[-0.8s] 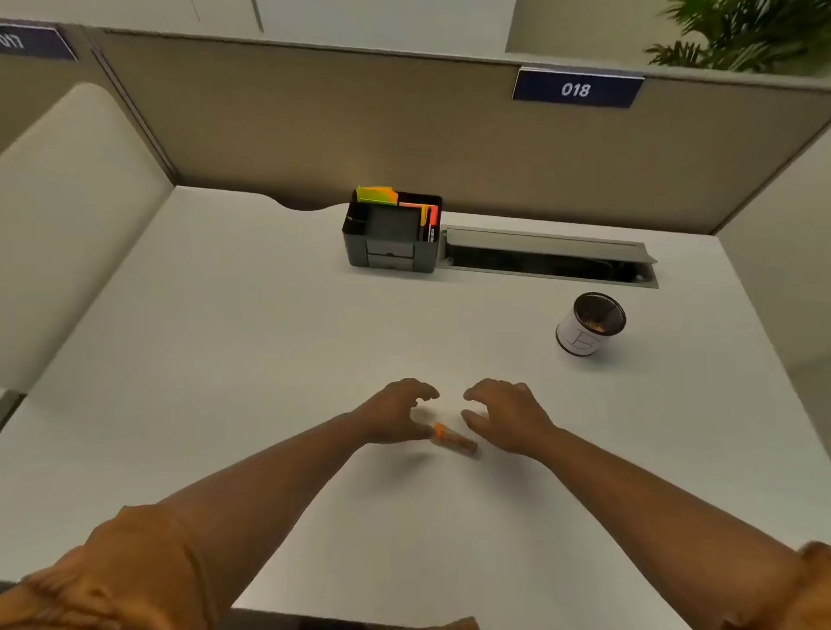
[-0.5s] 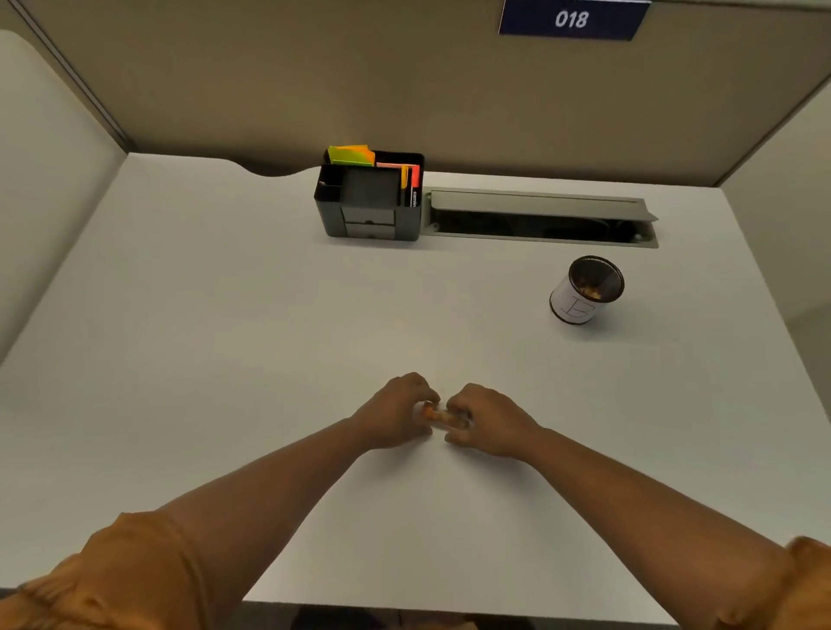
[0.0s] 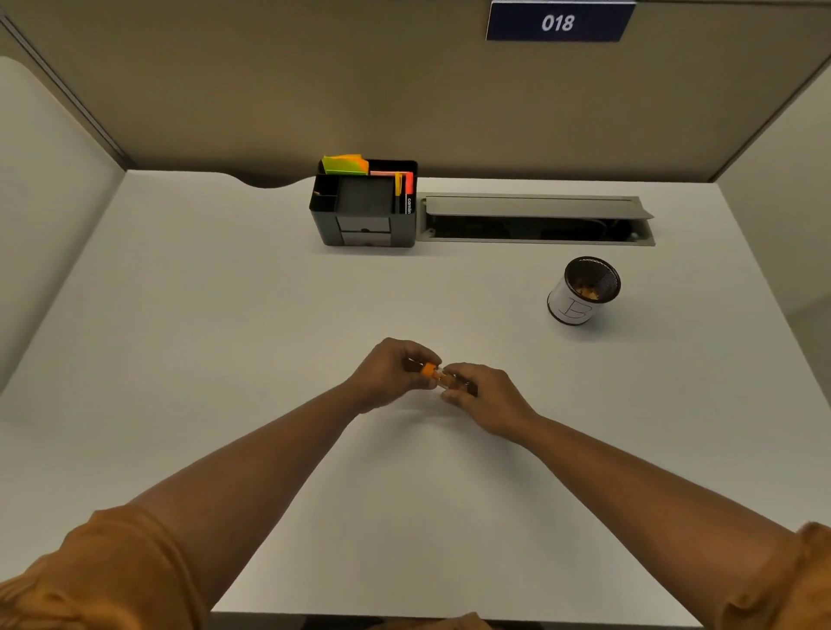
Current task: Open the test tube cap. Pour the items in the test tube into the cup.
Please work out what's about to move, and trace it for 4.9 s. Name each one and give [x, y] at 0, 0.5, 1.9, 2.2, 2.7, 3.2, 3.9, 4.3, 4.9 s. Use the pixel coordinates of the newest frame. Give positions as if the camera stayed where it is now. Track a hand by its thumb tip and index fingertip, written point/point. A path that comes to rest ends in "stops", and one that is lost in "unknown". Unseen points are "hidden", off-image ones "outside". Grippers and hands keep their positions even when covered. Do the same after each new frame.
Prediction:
clear test tube: [448, 379] [454, 371] [614, 290] [613, 286] [611, 268] stops
orange test tube cap: [428, 370] [433, 364] [491, 347] stops
left hand: [433, 385]/[438, 367] [440, 380]/[439, 361] [479, 353]/[479, 349] [480, 352]/[479, 348] [479, 352]/[479, 349] [479, 353]/[481, 348] [480, 355]/[480, 348] [479, 354]/[480, 349] [480, 345]/[479, 342]
right hand: [445, 393]/[440, 383] [453, 382]/[446, 377] [613, 290]/[619, 282] [609, 287]/[619, 276] [605, 274]/[627, 256] [604, 274]/[621, 254] [602, 277]/[609, 262] [607, 274]/[625, 252] [615, 277]/[629, 254]

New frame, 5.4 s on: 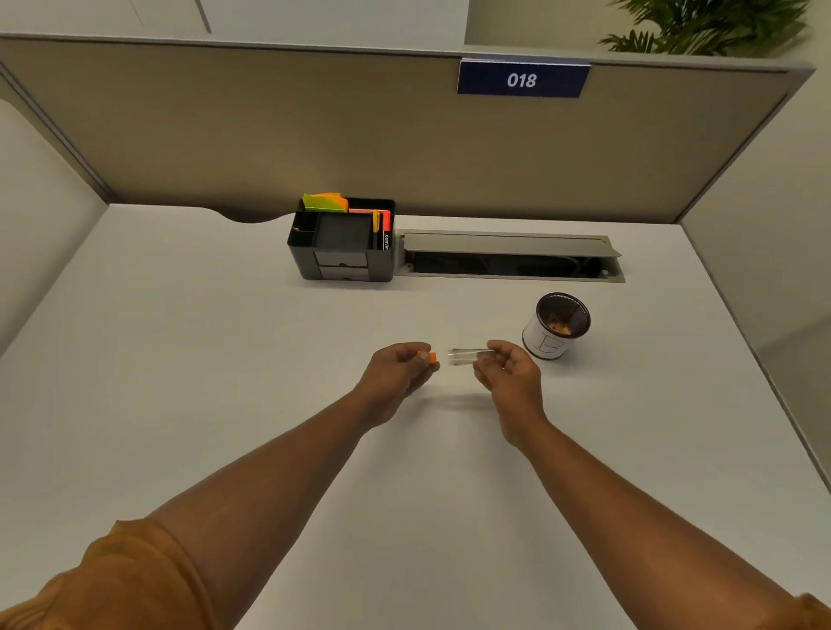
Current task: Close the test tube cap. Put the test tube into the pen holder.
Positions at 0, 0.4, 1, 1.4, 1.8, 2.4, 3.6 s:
clear test tube: [470, 356] [414, 375] [408, 373] [407, 377] [413, 383] [417, 389] [343, 232]
orange test tube cap: [432, 357] [386, 376] [383, 374] [381, 378] [390, 383] [392, 383] [326, 231]
left hand: [427, 356]/[434, 352] [380, 373]/[385, 364] [376, 358]/[386, 374] [379, 352]/[389, 382] [388, 361]/[394, 387] [385, 360]/[391, 389] [332, 328]/[339, 307]
right hand: [482, 358]/[486, 346] [429, 378]/[431, 367] [420, 387]/[421, 369] [419, 392]/[418, 374] [422, 396]/[420, 379] [420, 402]/[420, 392] [352, 234]/[349, 227]

